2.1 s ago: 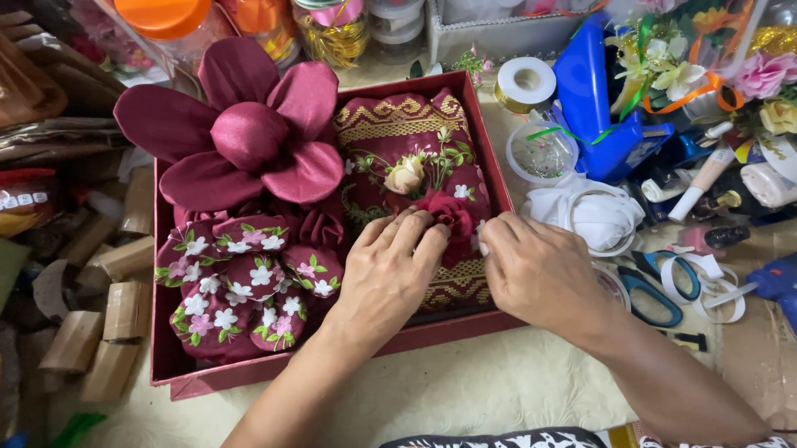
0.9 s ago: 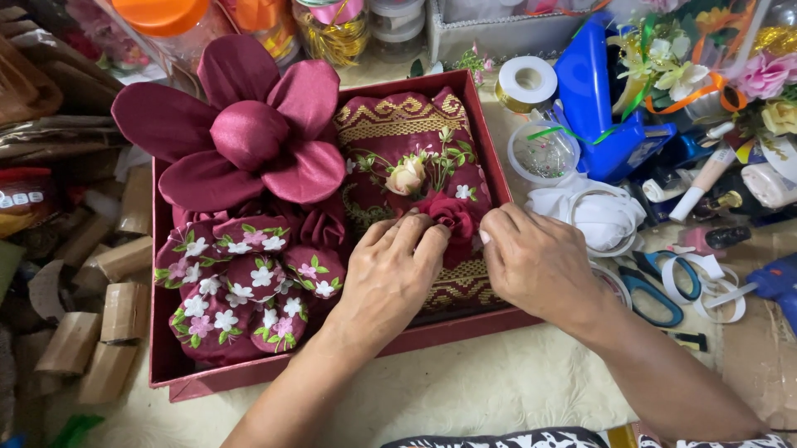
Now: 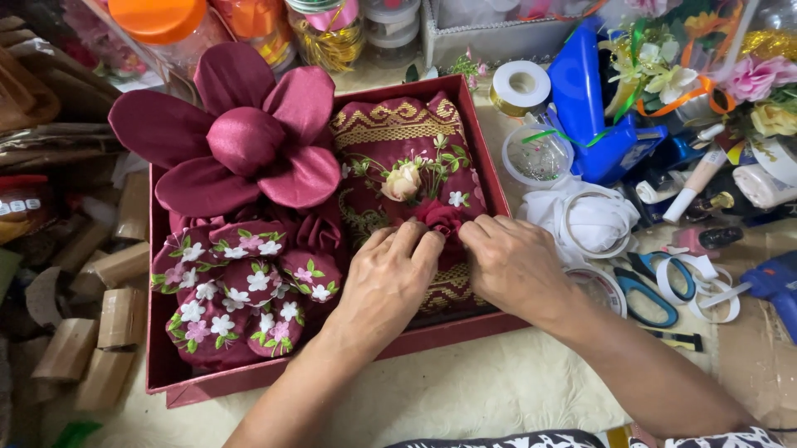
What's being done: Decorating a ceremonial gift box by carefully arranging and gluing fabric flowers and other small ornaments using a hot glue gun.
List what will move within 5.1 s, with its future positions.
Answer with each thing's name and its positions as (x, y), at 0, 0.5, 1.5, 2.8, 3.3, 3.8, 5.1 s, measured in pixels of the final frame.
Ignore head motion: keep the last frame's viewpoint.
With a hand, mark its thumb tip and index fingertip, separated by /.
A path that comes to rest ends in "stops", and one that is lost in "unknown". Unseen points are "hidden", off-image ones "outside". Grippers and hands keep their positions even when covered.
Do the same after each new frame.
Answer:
left hand: (430, 246)/(434, 244) (453, 268)/(437, 234) (438, 255)/(434, 233) stops
right hand: (479, 248)/(474, 252) (483, 245)/(483, 246) (486, 254)/(478, 258) (489, 252)/(475, 251) (473, 249)/(481, 249) (466, 247)/(477, 238) (469, 243)/(470, 233)

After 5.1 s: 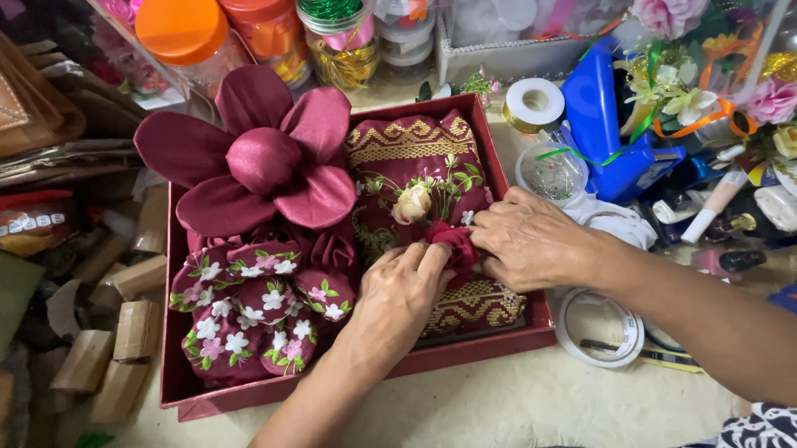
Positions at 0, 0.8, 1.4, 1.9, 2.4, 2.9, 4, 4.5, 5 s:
right hand: (482, 259)/(484, 249) (488, 265)/(490, 263) (488, 269)/(491, 264) (488, 263)/(485, 260) (491, 269)/(488, 265) (489, 265)/(483, 263) (499, 288)/(489, 264) (487, 306)/(482, 264) (482, 306)/(480, 266)

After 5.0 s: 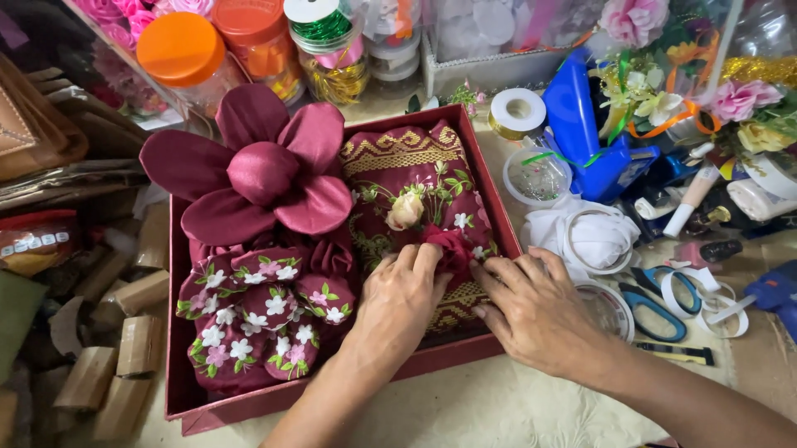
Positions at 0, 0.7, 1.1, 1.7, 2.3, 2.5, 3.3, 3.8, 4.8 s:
left hand: (441, 272)/(436, 259) (441, 272)/(436, 262) (442, 273)/(437, 263) (441, 275)/(435, 266) (443, 274)/(434, 260) (444, 274)/(434, 258) (445, 276)/(436, 260) (450, 284)/(438, 258) (450, 268)/(458, 265)
right hand: (477, 306)/(473, 267) (472, 313)/(474, 275) (468, 315)/(472, 276) (468, 315)/(468, 275) (475, 314)/(476, 274) (473, 315)/(475, 275) (476, 315)/(477, 282) (494, 292)/(484, 274) (479, 307)/(479, 273)

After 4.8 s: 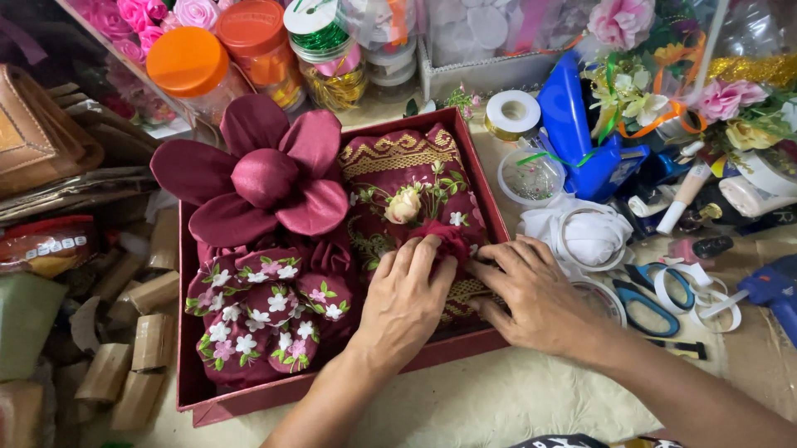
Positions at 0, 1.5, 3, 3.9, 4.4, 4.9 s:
left hand: (440, 267)/(449, 264) (432, 274)/(445, 272) (472, 273)/(458, 253) (455, 266)/(453, 248) (455, 267)/(454, 248) (462, 263)/(450, 244)
right hand: (471, 305)/(471, 271) (468, 309)/(472, 277) (538, 169)/(534, 167) (537, 183)/(545, 188) (542, 177)/(548, 176) (539, 190)/(537, 196)

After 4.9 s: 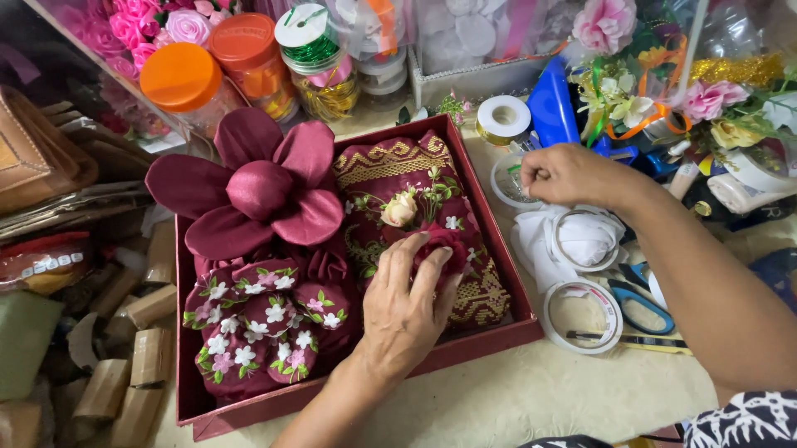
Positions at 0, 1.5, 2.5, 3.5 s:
small metal straight pin: (522, 178) (444, 267) (448, 271) (458, 272)
left hand: (457, 269)/(445, 250) (441, 271)/(442, 270) (453, 283)/(457, 272) (453, 290)/(463, 272)
right hand: (531, 193)/(530, 199) (452, 271)/(447, 262) (457, 260)/(464, 270) (462, 265)/(466, 271)

